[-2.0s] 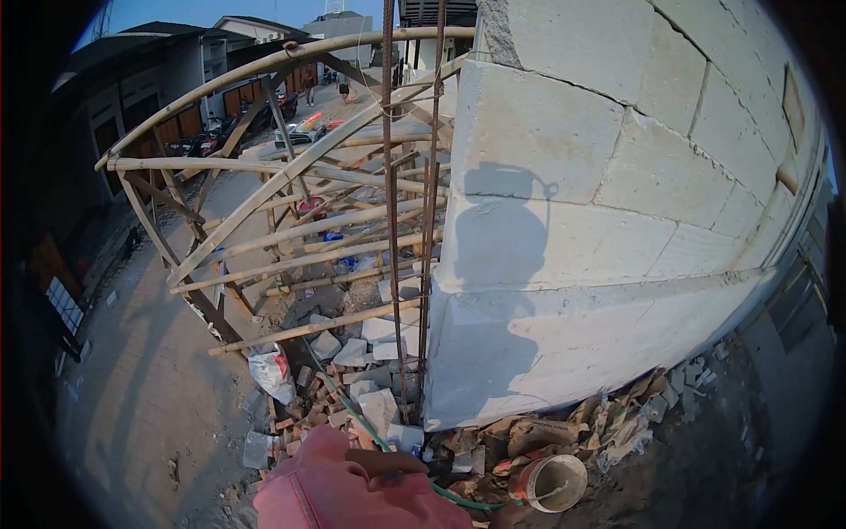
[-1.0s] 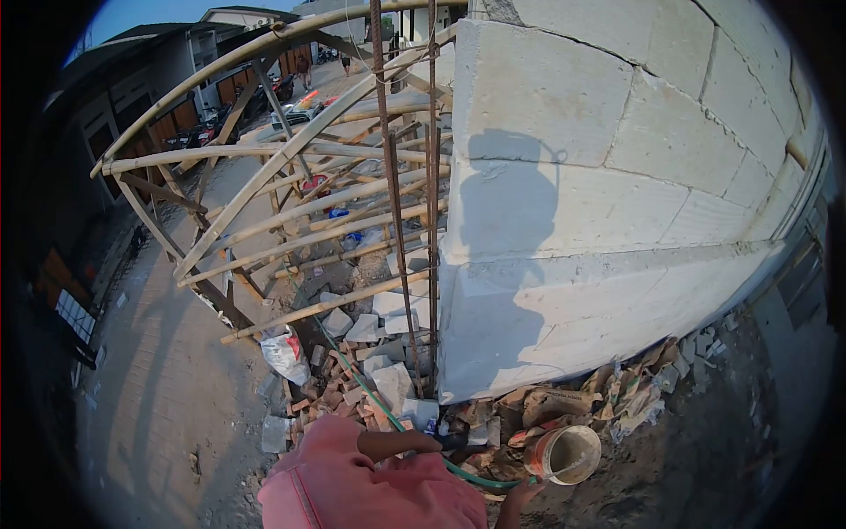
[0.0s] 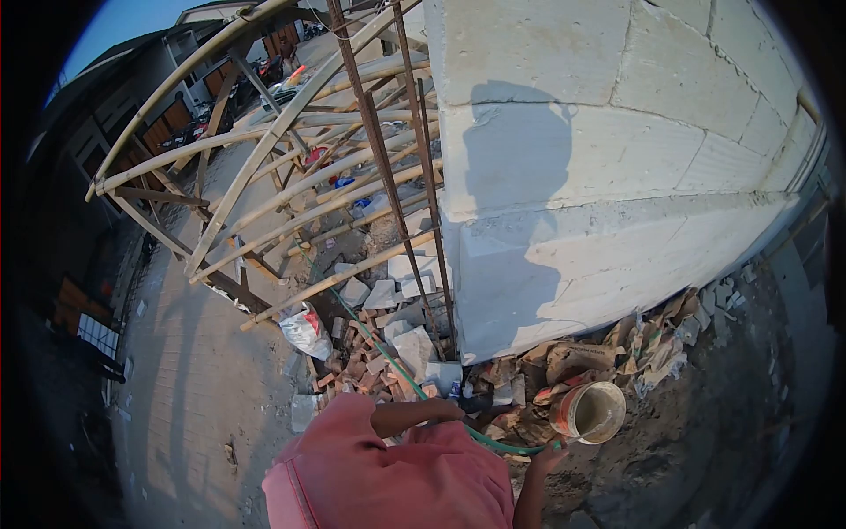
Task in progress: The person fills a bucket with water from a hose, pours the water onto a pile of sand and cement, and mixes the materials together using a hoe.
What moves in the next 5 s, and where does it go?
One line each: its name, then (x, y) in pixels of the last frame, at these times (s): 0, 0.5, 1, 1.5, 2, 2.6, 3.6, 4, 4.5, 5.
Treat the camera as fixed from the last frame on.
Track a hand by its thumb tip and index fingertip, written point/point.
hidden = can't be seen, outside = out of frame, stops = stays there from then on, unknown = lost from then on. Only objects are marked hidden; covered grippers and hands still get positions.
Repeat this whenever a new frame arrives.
left hand: (454, 421)/(456, 417) (468, 433)/(459, 420) (463, 435)/(451, 421) stops

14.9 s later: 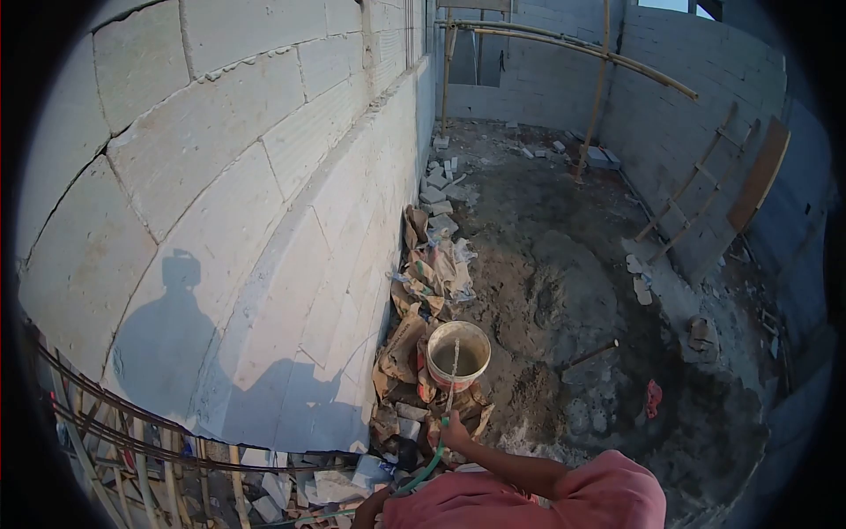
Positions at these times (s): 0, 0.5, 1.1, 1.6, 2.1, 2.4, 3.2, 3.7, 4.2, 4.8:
green garden hose: (424, 473) (425, 472) (431, 467) (433, 464) (430, 464) (432, 464) (428, 465) (429, 459) (431, 454) (436, 454)
right hand: (439, 421)/(444, 414) (438, 423)/(442, 415) (436, 421)/(437, 413) (436, 419)/(439, 405) (436, 419)/(439, 406) (435, 419)/(437, 406) (434, 418)/(437, 406) (432, 412)/(437, 403) stops

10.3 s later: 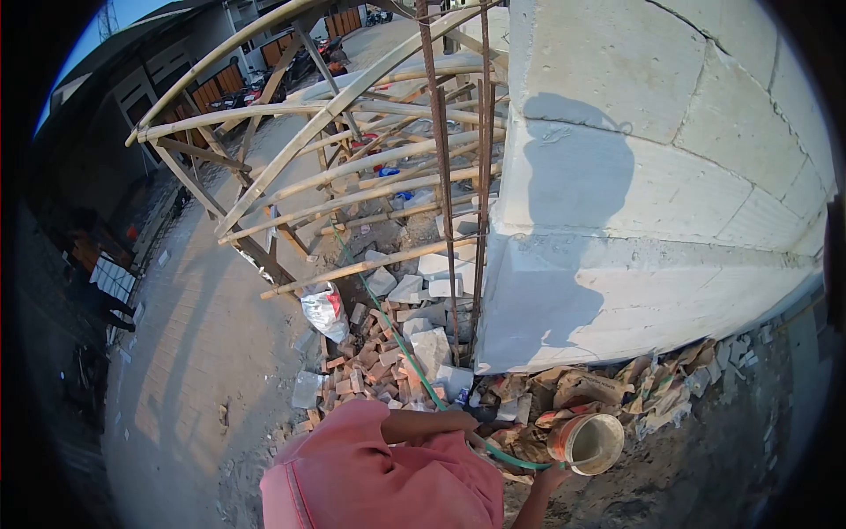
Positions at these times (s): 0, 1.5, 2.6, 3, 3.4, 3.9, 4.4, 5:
green garden hose: (510, 460) (483, 441) (507, 456) stops

